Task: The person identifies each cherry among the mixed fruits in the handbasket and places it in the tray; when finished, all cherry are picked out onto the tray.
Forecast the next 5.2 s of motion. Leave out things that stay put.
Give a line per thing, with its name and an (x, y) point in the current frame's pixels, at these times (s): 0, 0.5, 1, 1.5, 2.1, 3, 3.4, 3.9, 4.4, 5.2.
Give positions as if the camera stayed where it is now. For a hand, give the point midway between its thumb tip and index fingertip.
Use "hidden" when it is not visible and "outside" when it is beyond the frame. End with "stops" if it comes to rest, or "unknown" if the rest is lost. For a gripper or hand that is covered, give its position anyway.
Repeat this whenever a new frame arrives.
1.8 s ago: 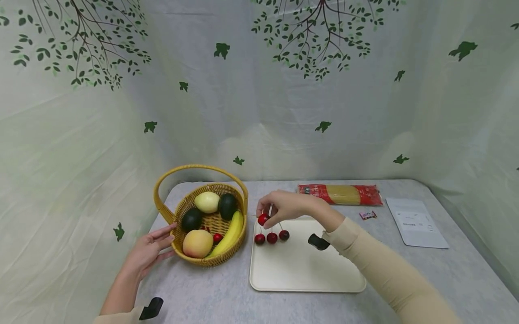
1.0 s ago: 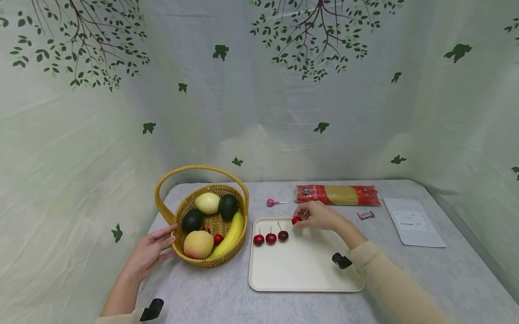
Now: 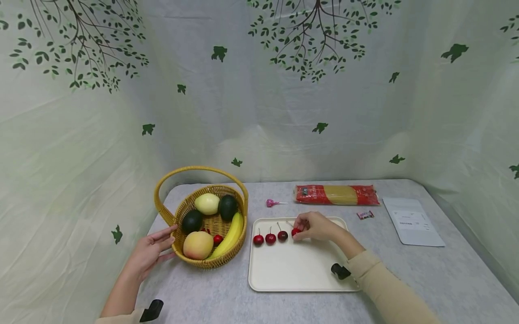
red cherry: (203, 229) (203, 229) (203, 229) (203, 229) hidden hidden hidden hidden hidden (209, 215)
right hand: (287, 234) (289, 236) (275, 223) (215, 229) (190, 227) (195, 234) (200, 235) (199, 230) (195, 223) (201, 218)

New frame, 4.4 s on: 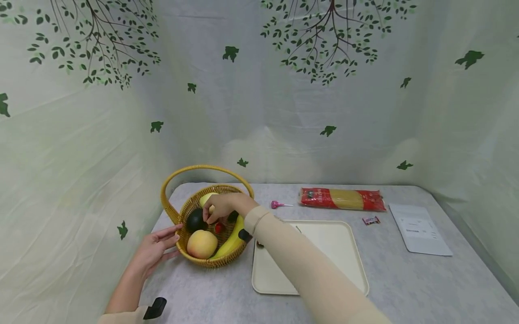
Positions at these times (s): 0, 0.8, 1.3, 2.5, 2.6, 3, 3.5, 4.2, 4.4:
red cherry: hidden (214, 214) (220, 214) (261, 218) (267, 218) (287, 217) (314, 228) (319, 237) (318, 238)
right hand: (200, 222) (206, 217) (211, 219) (251, 223) (256, 224) (276, 222) (302, 231) (306, 240) (306, 240)

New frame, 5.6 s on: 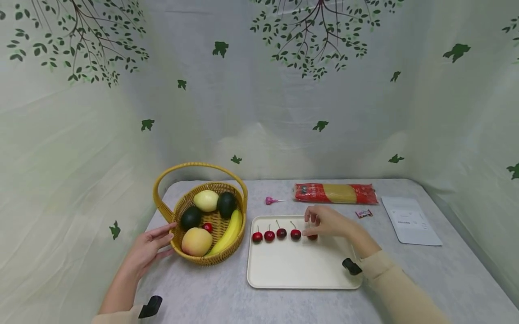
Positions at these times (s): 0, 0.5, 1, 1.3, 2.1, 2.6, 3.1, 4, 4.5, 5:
right hand: (296, 228) (251, 221) (207, 220) (194, 222) (192, 227) (193, 229) (193, 231) (199, 232) (202, 227) (205, 222)

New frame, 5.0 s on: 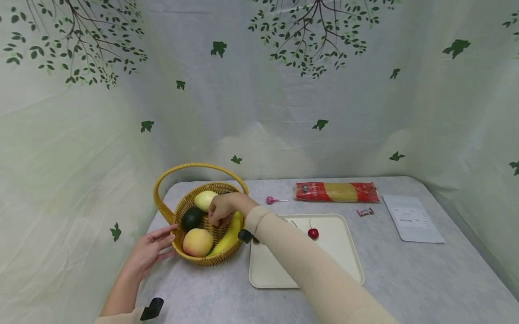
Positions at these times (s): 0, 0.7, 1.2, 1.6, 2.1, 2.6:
red cherry: hidden hidden (224, 224) (234, 222) (261, 225) hidden
right hand: (206, 223) (210, 228) (215, 229) (224, 225) (252, 226) unknown

